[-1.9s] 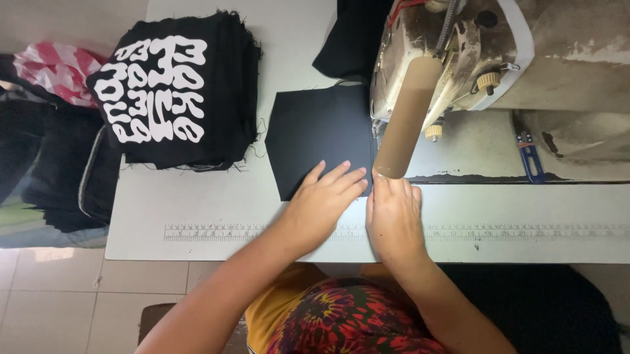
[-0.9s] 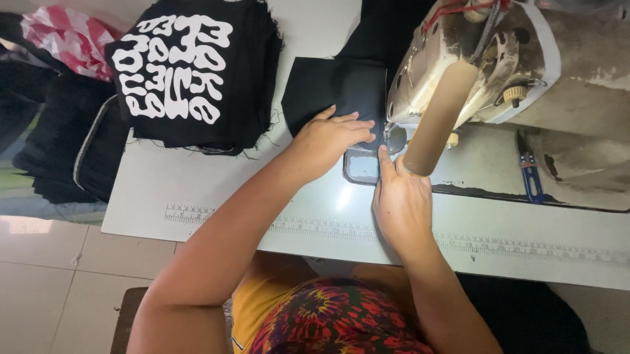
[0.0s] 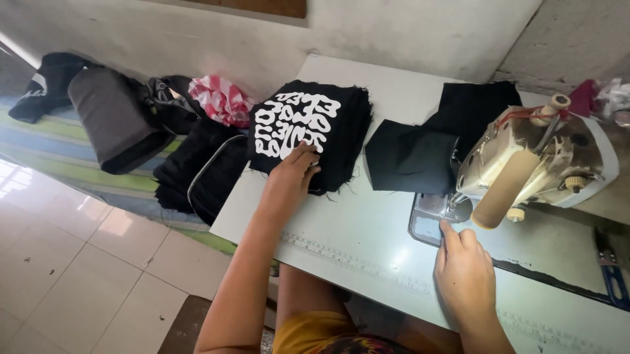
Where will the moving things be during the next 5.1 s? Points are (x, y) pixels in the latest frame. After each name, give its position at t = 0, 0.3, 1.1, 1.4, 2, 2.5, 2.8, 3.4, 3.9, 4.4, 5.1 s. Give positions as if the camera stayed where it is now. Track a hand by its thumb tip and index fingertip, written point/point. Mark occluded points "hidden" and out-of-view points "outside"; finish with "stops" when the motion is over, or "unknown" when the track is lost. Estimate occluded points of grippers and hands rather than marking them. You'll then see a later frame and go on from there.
black pocket piece with white lettering: (305, 130) (307, 128) (377, 255) (388, 261) (386, 259) (384, 260) (385, 251) (389, 249) (392, 241) (399, 236) (400, 215)
left hand: (316, 170)/(319, 156) (329, 170)/(321, 153) (424, 227)/(431, 212) (442, 224)/(443, 212) (437, 228)/(439, 223) (429, 218)/(427, 216) (440, 216)/(441, 217) (441, 231)/(442, 232) (417, 225)/(425, 216) (376, 214)/(390, 202) (384, 199)/(391, 176)
right hand: (445, 244)/(444, 222) (446, 246)/(445, 222) (420, 267)/(425, 249) (445, 265)/(452, 245) (444, 268)/(444, 243) (441, 271)/(443, 245) (442, 268)/(446, 244) (448, 261)/(450, 243) (447, 258)/(450, 242) (444, 283)/(448, 257) (443, 270)/(449, 246)

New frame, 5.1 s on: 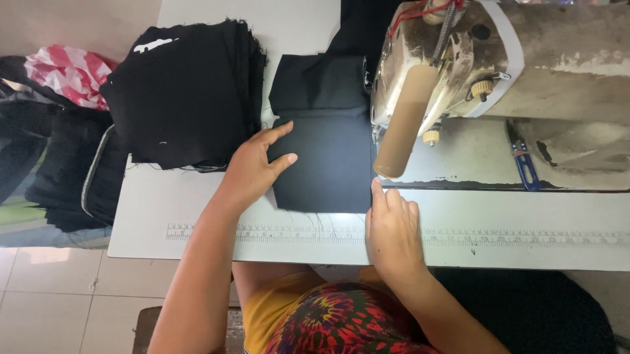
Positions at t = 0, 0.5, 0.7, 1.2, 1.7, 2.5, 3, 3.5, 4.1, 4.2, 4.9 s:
black pocket piece with white lettering: (321, 163) (322, 135) (321, 124) (320, 97) (317, 92) stops
black pocket piece with white lettering: (180, 94) (180, 94) (180, 94) (180, 94) (178, 96) (266, 227) (324, 208) (319, 215) (316, 213) (314, 210) (321, 204)
left hand: (291, 155)/(292, 125) (293, 127)/(293, 95) (290, 114)/(293, 83) (286, 94)/(284, 55) (214, 151)/(204, 123) (242, 171)/(253, 165) (356, 208)/(359, 202) (364, 155)/(350, 139) (361, 159)/(351, 153) (364, 157)/(354, 154) (363, 166)/(370, 161)
right hand: (374, 209)/(374, 183) (374, 193)/(372, 174) (374, 190)/(372, 167) (381, 178)/(373, 148) (369, 181)/(368, 153) (326, 225)/(334, 177) (368, 208)/(393, 166) (369, 201)/(366, 178) (372, 214)/(366, 185) (371, 217)/(368, 186) (377, 202)/(375, 179)

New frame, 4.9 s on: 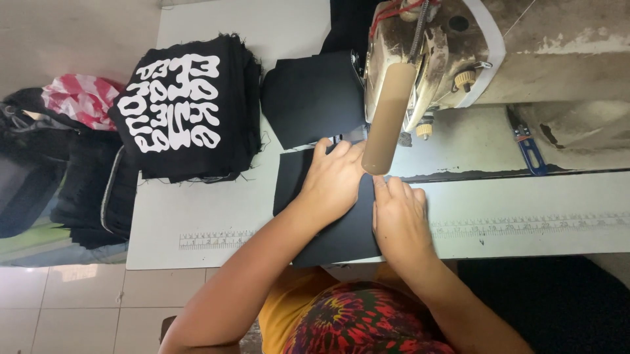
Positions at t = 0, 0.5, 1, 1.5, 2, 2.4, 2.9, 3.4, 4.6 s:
black pocket piece with white lettering: (325, 206) (323, 196) (325, 184) (322, 155) (316, 124) (309, 108) stops
black pocket piece with white lettering: (182, 107) (182, 107) (182, 107) (182, 107) (182, 107) (182, 107) (179, 110) (180, 121) (326, 218)
left hand: (362, 166)/(369, 161) (325, 173)/(322, 159) (287, 181)/(299, 155) (286, 152)/(294, 127) (281, 115)/(288, 92) (273, 97)/(282, 68) (211, 156)/(204, 132) (176, 163)/(185, 162) (356, 163)/(356, 145)
right hand: (379, 200)/(376, 177) (378, 193)/(373, 169) (383, 194)/(378, 182) (380, 193)/(375, 175) (377, 186)/(374, 165) (382, 177)/(372, 148) (372, 180)/(368, 151) (356, 190)/(351, 163) (378, 207)/(372, 179)

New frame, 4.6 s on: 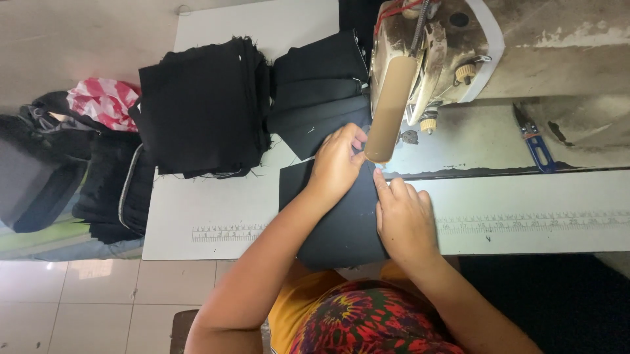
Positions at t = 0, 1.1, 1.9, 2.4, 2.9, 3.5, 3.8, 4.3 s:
black pocket piece with white lettering: (333, 211) (331, 198) (331, 181) (329, 151) (326, 125) (320, 99) (318, 106) (318, 106)
left hand: (362, 157)/(362, 139) (365, 160)/(373, 155) (292, 173)/(299, 154) (291, 145)/(300, 125) (289, 108)/(297, 90) (275, 92)/(281, 68) (198, 107)/(208, 93) (219, 151)/(223, 144)
right hand: (383, 199)/(377, 172) (385, 189)/(382, 171) (384, 194)/(380, 168) (384, 190)/(379, 163) (382, 180)/(379, 158) (390, 173)/(378, 142) (379, 179)/(373, 152) (376, 179)/(373, 154)

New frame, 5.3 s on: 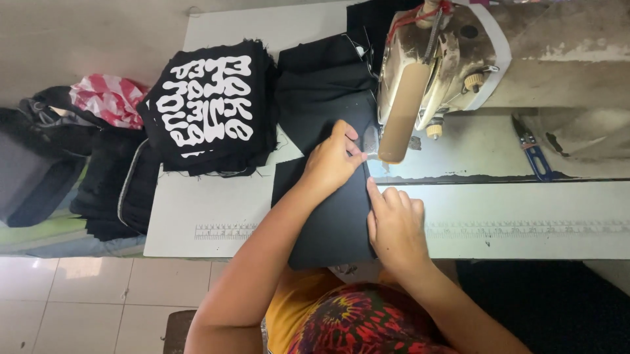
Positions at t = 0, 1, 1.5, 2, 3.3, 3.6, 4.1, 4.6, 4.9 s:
black pocket piece with white lettering: (325, 211) (331, 204) (334, 200) (333, 191) (333, 137) (329, 119) (326, 103) (322, 118) (322, 118)
left hand: (365, 157)/(354, 141) (369, 158)/(368, 150) (372, 167)/(377, 167) (360, 169)/(364, 155) (298, 120)/(306, 102) (295, 101)/(303, 83) (282, 88)/(289, 63) (213, 146)/(215, 128) (221, 145)/(220, 135)
right hand: (374, 208)/(371, 182) (380, 218)/(379, 186) (387, 204)/(385, 179) (387, 198)/(385, 180) (382, 188)/(382, 165) (384, 181)/(382, 159) (382, 175)/(381, 147) (330, 190)/(318, 174) (272, 151)/(271, 147)

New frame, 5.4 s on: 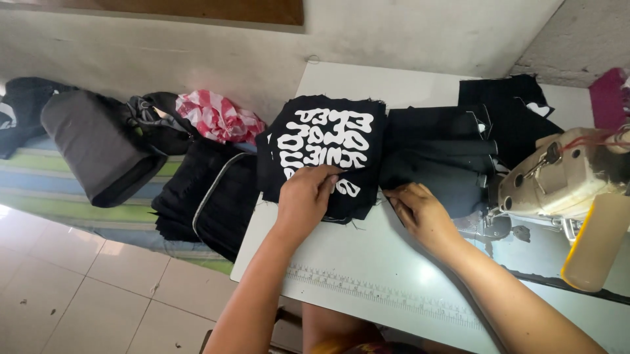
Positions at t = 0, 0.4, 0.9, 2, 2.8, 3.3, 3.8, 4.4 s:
black pocket piece with incomplete white lettering: (321, 152) (346, 188) (426, 269) outside hidden hidden hidden hidden
black pocket piece with white lettering: hidden (315, 144) (315, 144) (315, 144) (331, 134) (373, 213) (434, 296) (423, 293)
left hand: (332, 178)/(334, 168) (347, 198)/(360, 199) (443, 228)/(445, 227) (355, 184)/(342, 172) (358, 180)/(354, 180) (411, 254)/(404, 251) (490, 259)/(480, 252) (482, 256)/(477, 232)
right hand: (394, 198)/(388, 197) (394, 228)/(430, 181) (482, 279)/(489, 279) outside unknown

